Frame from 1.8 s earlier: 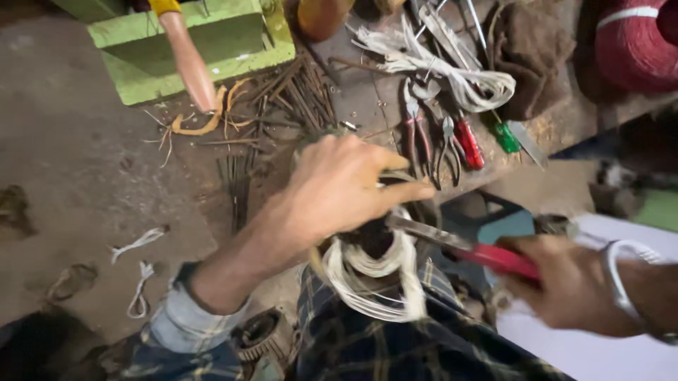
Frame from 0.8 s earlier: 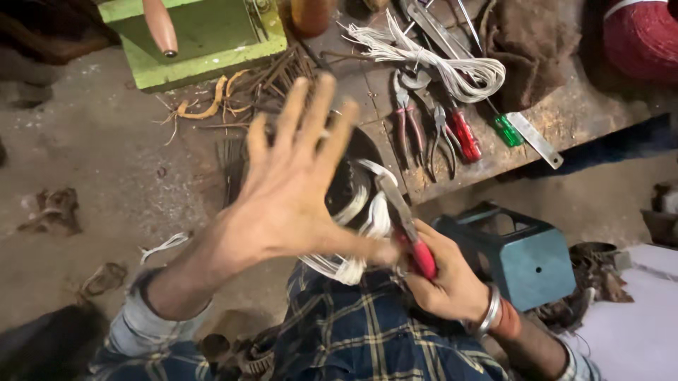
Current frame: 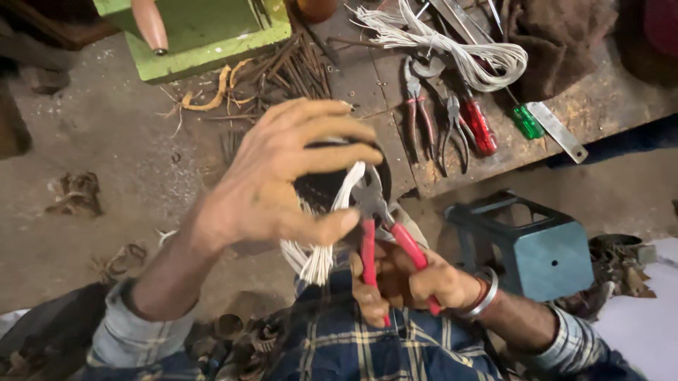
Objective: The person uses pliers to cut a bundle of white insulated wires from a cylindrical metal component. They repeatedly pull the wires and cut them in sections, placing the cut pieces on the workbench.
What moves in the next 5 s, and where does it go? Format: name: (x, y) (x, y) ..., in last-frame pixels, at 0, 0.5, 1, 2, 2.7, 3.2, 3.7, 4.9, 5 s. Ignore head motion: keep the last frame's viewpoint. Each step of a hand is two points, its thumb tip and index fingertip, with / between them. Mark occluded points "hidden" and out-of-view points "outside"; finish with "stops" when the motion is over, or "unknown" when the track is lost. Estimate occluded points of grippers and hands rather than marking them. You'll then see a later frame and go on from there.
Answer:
red-handled pliers: (381, 220) (394, 221) (388, 219) (453, 233) (464, 208) (447, 182) (476, 202) (441, 170) (434, 173)
green cylindrical metal motor stator: (328, 180) (330, 181) (338, 179) (338, 189) (318, 186) (337, 169) (337, 154) (344, 136) (349, 135)
long bundle of white winding wires: (320, 259) (346, 246) (326, 262) (415, 287) (379, 271) (405, 96) stops
left hand: (343, 225)/(368, 160) (365, 263)/(392, 176) (361, 224)/(371, 161) (369, 133)/(369, 124) (298, 162)/(372, 107) (312, 232)/(345, 147) (380, 205)/(316, 135) (352, 196)/(371, 154) (347, 190)/(364, 154)
right hand: (422, 301)/(356, 268) (444, 289)/(364, 263) (432, 299)/(368, 268) (436, 273)/(472, 229) (460, 211)/(482, 212) (438, 227)/(446, 178) (452, 258)/(453, 194) (463, 212)/(457, 172) (471, 219)/(449, 173)

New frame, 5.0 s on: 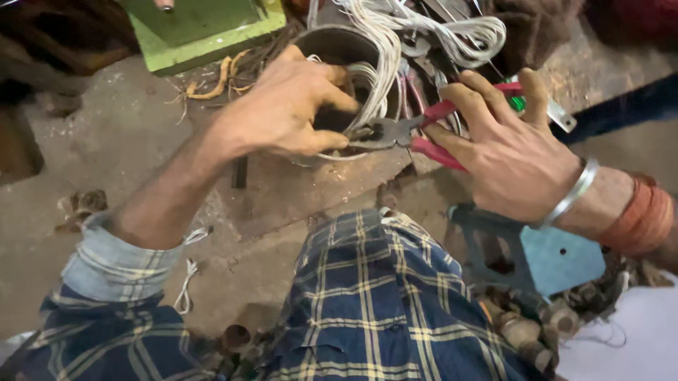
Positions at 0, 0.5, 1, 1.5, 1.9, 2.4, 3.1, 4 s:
red-handled pliers: (422, 131) (406, 161) (405, 172) (393, 182) (402, 201) (402, 209) (412, 150) (396, 181)
green cylindrical metal motor stator: (339, 95) (336, 101) (341, 99) (338, 100) (344, 120) (334, 106) (343, 108) (344, 115)
long bundle of white winding wires: (387, 53) (411, 66) (406, 63) (385, 74) (418, 79) (441, 93) (387, 58) (381, 71)
left hand: (340, 148)/(354, 114) (364, 139)/(361, 118) (385, 130)/(359, 125) (377, 123)/(352, 123) (380, 137)/(369, 74) (396, 102)/(353, 67) (370, 107)/(361, 82) (358, 128)/(354, 86)
right hand: (461, 173)/(436, 129) (440, 207)/(433, 176) (438, 234)/(420, 176) (418, 251)/(412, 199) (437, 275)/(426, 262) (387, 241)/(380, 233) (437, 176)/(428, 146) (429, 243)/(430, 222)

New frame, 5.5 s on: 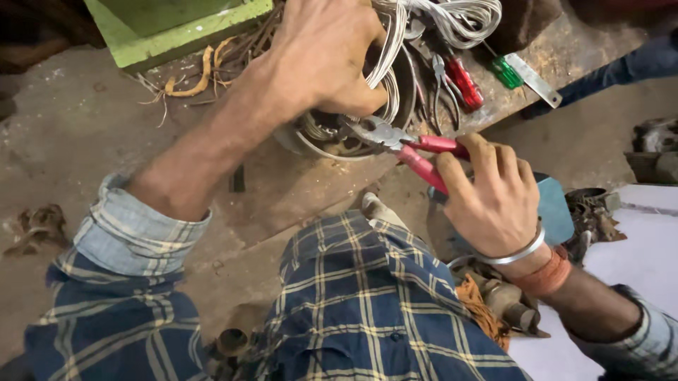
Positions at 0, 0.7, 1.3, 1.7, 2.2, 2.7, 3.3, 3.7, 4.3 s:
red-handled pliers: (408, 146) (421, 170) (475, 222) (455, 199) (446, 198) (449, 239) (409, 168) (444, 163) (425, 118)
green cylindrical metal motor stator: (350, 95) (355, 104) (343, 100) (358, 119) (344, 111) (334, 92) (339, 92) (333, 84) (336, 90)
long bundle of white winding wires: (394, 32) (409, 33) (431, 56) (427, 57) (432, 60) (432, 113) (399, 37) (392, 26) (397, 28)
left hand: (367, 90)/(364, 57) (391, 101)/(371, 55) (429, 87)/(392, 98) (398, 88)/(392, 57) (329, 80)/(347, 42) (328, 106)/(353, 54) (380, 163)/(361, 33) (364, 126)/(367, 57) (381, 110)/(361, 60)
right hand: (458, 184)/(445, 157) (472, 229)/(466, 199) (497, 249)/(515, 266) (484, 229)/(485, 187) (501, 269)/(489, 239) (463, 252)/(444, 229) (414, 219)/(395, 182) (468, 214)/(447, 165) (481, 151)/(453, 112)

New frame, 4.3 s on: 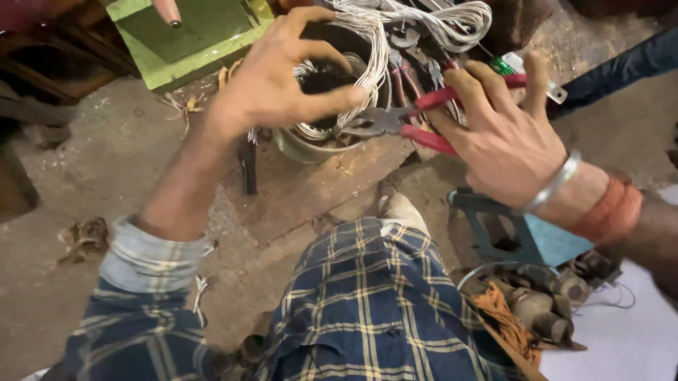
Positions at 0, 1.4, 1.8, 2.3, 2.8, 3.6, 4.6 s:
red-handled pliers: (413, 119) (423, 186) (408, 169) (441, 207) (441, 284) (415, 190) (411, 203)
green cylindrical metal motor stator: (323, 95) (346, 114) (346, 112) (328, 117) (342, 123) (345, 123) (337, 128)
long bundle of white winding wires: (373, 37) (412, 58) (396, 58) (418, 113) (418, 151) (415, 117) (400, 123)
left hand: (362, 110)/(347, 68) (413, 113)/(371, 73) (400, 105)/(350, 65) (369, 100)/(359, 81) (401, 141)/(405, 119) (336, 83)/(331, 72) (328, 105)/(333, 89)
right hand: (469, 147)/(439, 111) (446, 247)/(420, 201) (453, 228)/(450, 162) (490, 232)/(446, 218) (484, 291)/(451, 260) (494, 241)/(478, 223) (470, 237)/(451, 208)

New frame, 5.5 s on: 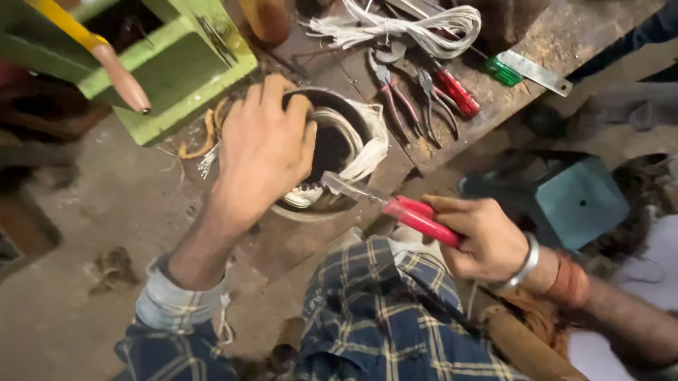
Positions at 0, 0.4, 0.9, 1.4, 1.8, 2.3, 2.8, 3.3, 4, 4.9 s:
red-handled pliers: (394, 205) (400, 194) (409, 199) (418, 217) (434, 250) (405, 216) (405, 177) (390, 188) (406, 216) (452, 197)
green cylindrical metal motor stator: (312, 153) (320, 143) (320, 146) (314, 151) (306, 153) (311, 144) (308, 142) (316, 136) (318, 150) (323, 154)
long bundle of white winding wires: (373, 122) (377, 115) (382, 125) (398, 142) (382, 137) (395, 143) (376, 120) (356, 90) (394, 121) (416, 125)
left hand: (316, 122)/(307, 106) (377, 177)/(311, 88) (377, 161)/(325, 97) (352, 135)/(313, 94) (304, 143)/(317, 112) (353, 164)/(311, 93) (368, 154)/(320, 85) (360, 120)/(321, 89) (377, 178)/(332, 107) (346, 123)/(332, 106)
right hand: (450, 241)/(434, 228) (442, 237)/(412, 208) (451, 252)/(439, 217) (460, 271)/(451, 257) (436, 274)/(412, 250) (419, 238)/(394, 226) (450, 227)/(421, 187) (422, 249)/(417, 229) (426, 252)/(415, 236) (476, 225)/(452, 184)

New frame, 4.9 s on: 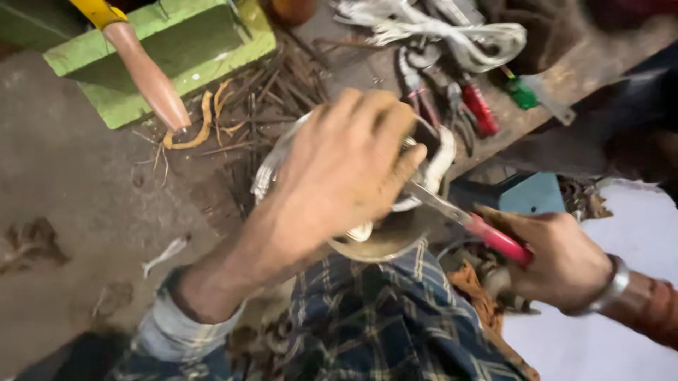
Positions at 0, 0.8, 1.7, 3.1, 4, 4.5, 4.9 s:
red-handled pliers: (471, 222) (439, 209) (467, 205) (464, 212) (466, 261) (444, 221) (434, 212)
green cylindrical metal motor stator: (371, 180) (375, 186) (368, 176) (384, 174) (367, 179) (363, 178) (357, 161)
long bundle of white winding wires: (443, 143) (443, 137) (442, 112) (460, 109) (444, 136) (453, 119) (436, 103)
left hand: (406, 151)/(385, 126) (427, 187)/(373, 119) (438, 197)/(392, 83) (450, 196)/(389, 104) (423, 182)/(380, 113) (440, 213)/(373, 85) (419, 157)/(381, 86)
right hand: (496, 255)/(471, 208) (448, 240)/(429, 220) (520, 243)/(508, 194) (482, 224)/(481, 209) (457, 280)/(451, 261) (458, 243)/(450, 219) (480, 282)/(469, 267)

